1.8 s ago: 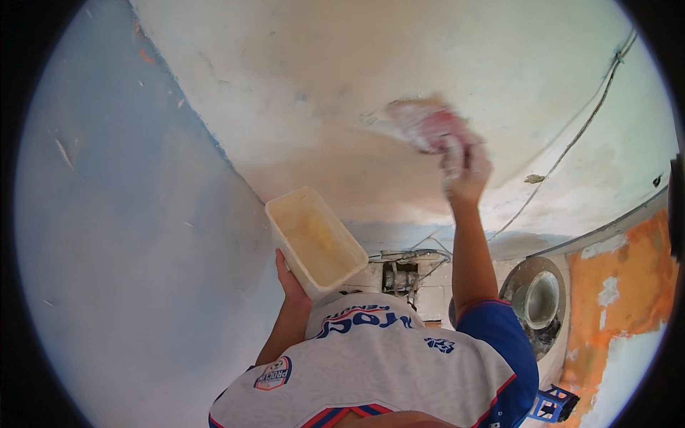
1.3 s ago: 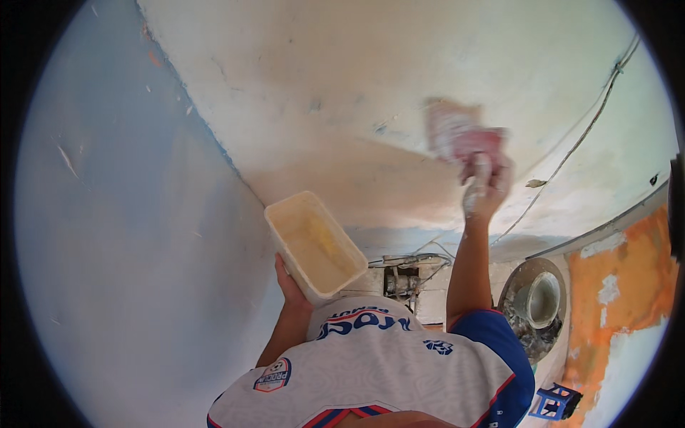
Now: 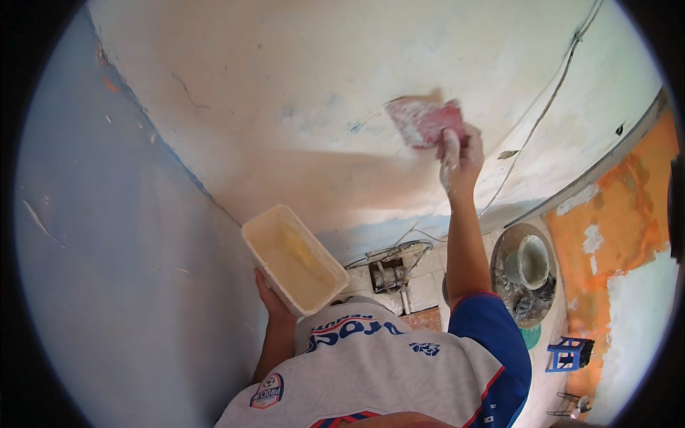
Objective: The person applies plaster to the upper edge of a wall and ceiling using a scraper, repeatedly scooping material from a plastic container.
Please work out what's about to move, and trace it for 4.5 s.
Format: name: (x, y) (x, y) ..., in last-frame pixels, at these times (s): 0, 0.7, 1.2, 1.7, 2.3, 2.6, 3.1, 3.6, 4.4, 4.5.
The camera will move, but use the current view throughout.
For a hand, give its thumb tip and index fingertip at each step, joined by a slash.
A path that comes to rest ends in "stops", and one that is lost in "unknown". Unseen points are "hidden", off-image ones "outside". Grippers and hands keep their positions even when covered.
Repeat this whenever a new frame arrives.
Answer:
rectangular plastic container: hidden (295, 263) (293, 266) (299, 257) (296, 252) (294, 250) (299, 250) (306, 252) hidden hidden
red plaster scraper: (425, 123) (455, 107) (398, 137) (456, 111) (421, 116) (391, 129) (440, 113) (425, 103) (451, 101) (378, 140)
right hand: (457, 128)/(458, 127) (464, 123)/(465, 121) (437, 137)/(439, 132) (462, 127)/(462, 124) (438, 134)/(442, 125) (433, 139)/(439, 129) (456, 135)/(457, 130) (447, 119)/(448, 112) (452, 129)/(455, 117) (424, 141)/(423, 131)

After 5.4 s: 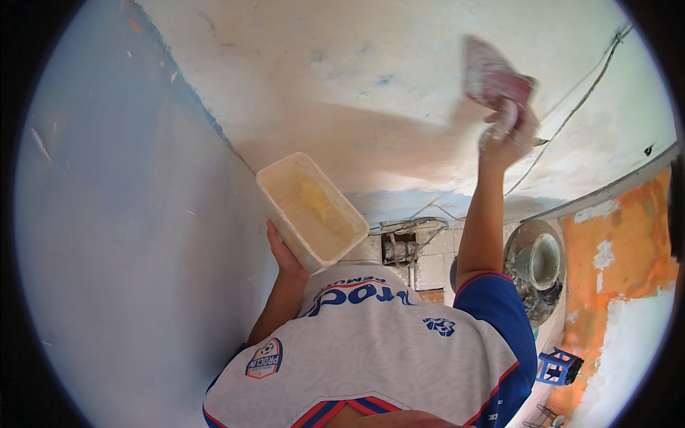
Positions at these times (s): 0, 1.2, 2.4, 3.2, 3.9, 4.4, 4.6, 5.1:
red plaster scraper: (497, 79) (457, 94) (451, 90) (465, 82) (485, 75) (406, 101) (473, 76) (404, 107)
right hand: (501, 105)/(498, 100) (469, 107)/(468, 102) (469, 110)/(471, 104) (474, 103)/(476, 94) (488, 100)/(492, 94) (436, 111)/(438, 101) (465, 103)/(473, 91) (438, 111)/(440, 96)

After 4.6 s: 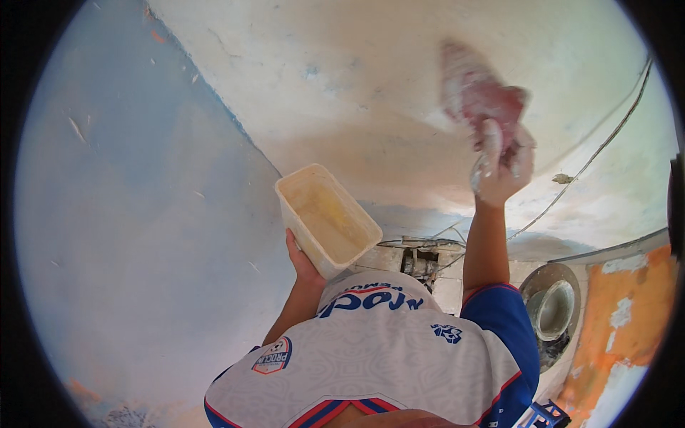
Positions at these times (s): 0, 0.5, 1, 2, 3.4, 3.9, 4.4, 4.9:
rectangular plastic container: (326, 219) (314, 216) (311, 227) (301, 218) (298, 222) (305, 219) (303, 221) (310, 222)
red plaster scraper: (482, 93) (405, 122) (479, 91) (503, 103) (406, 208) (430, 180) (420, 177) (443, 175)
left hand: (288, 230)/(313, 210) (292, 226)/(316, 206) (291, 226)/(315, 205) (281, 216)/(311, 197) (269, 217)/(295, 200) (276, 216)/(302, 200) stops
right hand: (471, 123)/(481, 110) (442, 129)/(444, 113) (474, 123)/(480, 112) (495, 135)/(499, 127) (421, 223)/(424, 216) (447, 194)/(448, 188) (441, 190)/(444, 184) (453, 189)/(454, 185)

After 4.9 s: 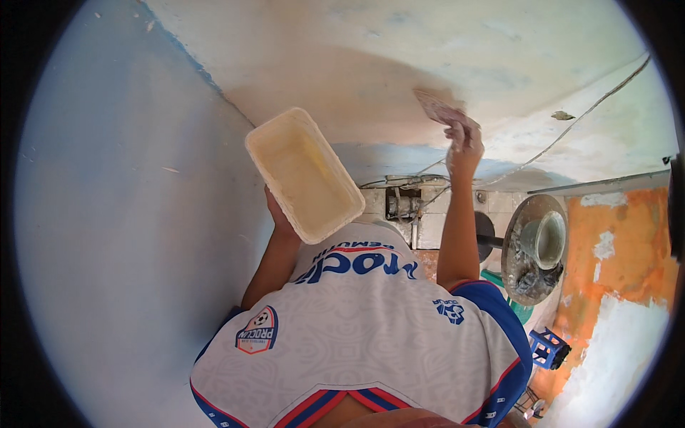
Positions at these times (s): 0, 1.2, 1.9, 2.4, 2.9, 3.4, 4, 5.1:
rectangular plastic container: (305, 175) (297, 169) (299, 174) (300, 174) (314, 175) (349, 187) (408, 194) (481, 188)
red plaster scraper: (441, 109) (402, 111) (480, 124) (498, 128) (505, 135) (492, 130) (496, 173) (552, 172)
left hand: (266, 176)/(293, 156) (267, 171)/(294, 153) (264, 176)/(291, 155) (266, 176)/(293, 153) (284, 177)/(310, 158) (331, 188)/(351, 167) (383, 205)/(397, 181) (453, 171)/(462, 164)
right hand: (454, 123)/(453, 119) (423, 122)/(422, 116) (482, 138)/(480, 132) (498, 140)/(497, 136) (511, 150)/(509, 145) (501, 146)/(502, 140) (510, 183)/(512, 176) (570, 172)/(566, 162)

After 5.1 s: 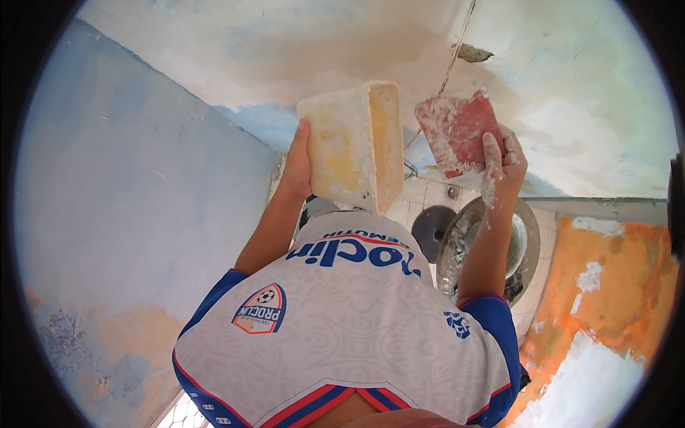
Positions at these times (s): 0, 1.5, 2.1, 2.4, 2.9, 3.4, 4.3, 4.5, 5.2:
rectangular plastic container: (353, 146) (344, 134) (344, 138) (349, 153) (276, 134) (223, 169) (188, 179) (185, 177) (182, 176)
red plaster scraper: (457, 132) (435, 148) (430, 127) (419, 110) (372, 83) (371, 122) (344, 100) (336, 87) (319, 47)
left hand: (303, 121)/(335, 118) (287, 121)/(325, 112) (285, 136)/(320, 120) (288, 152)/(328, 136) (227, 140)/(263, 124) (207, 154)/(236, 146) (183, 169)/(212, 162) (178, 169)/(207, 160) (173, 172)/(199, 161)
right hand: (488, 133)/(486, 121) (463, 180)/(449, 158) (457, 165)/(442, 140) (443, 152)/(429, 126) (408, 119)/(407, 107) (382, 150)/(384, 145) (351, 111)/(350, 110) (342, 97)/(342, 97) (322, 58)/(328, 58)

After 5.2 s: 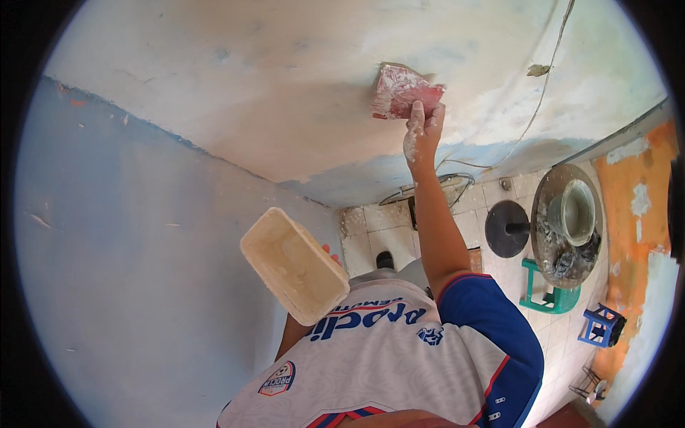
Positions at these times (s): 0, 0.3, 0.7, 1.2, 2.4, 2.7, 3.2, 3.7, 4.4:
rectangular plastic container: (294, 265) (297, 262) (302, 258) (313, 258) (311, 256) (312, 255) (342, 236) (412, 228) (500, 243)
red plaster scraper: (406, 92) (420, 84) (436, 69) (429, 64) (412, 78) (407, 85) (496, 175) (554, 216) (596, 259)
left hand: (282, 265)/(308, 244) (284, 261)/(310, 243) (288, 257)/(320, 238) (299, 255)/(325, 241) (300, 253)/(324, 241) (298, 252)/(325, 240) (317, 229)/(340, 218) (382, 231)/(409, 215) (459, 268)/(475, 233)
right hand: (416, 103)/(417, 102) (431, 96)/(435, 95) (450, 75)/(459, 67) (450, 66)/(458, 56) (432, 90)/(437, 89) (431, 96)/(434, 95) (507, 187)/(509, 182) (560, 230)/(562, 219) (603, 274)/(606, 270)

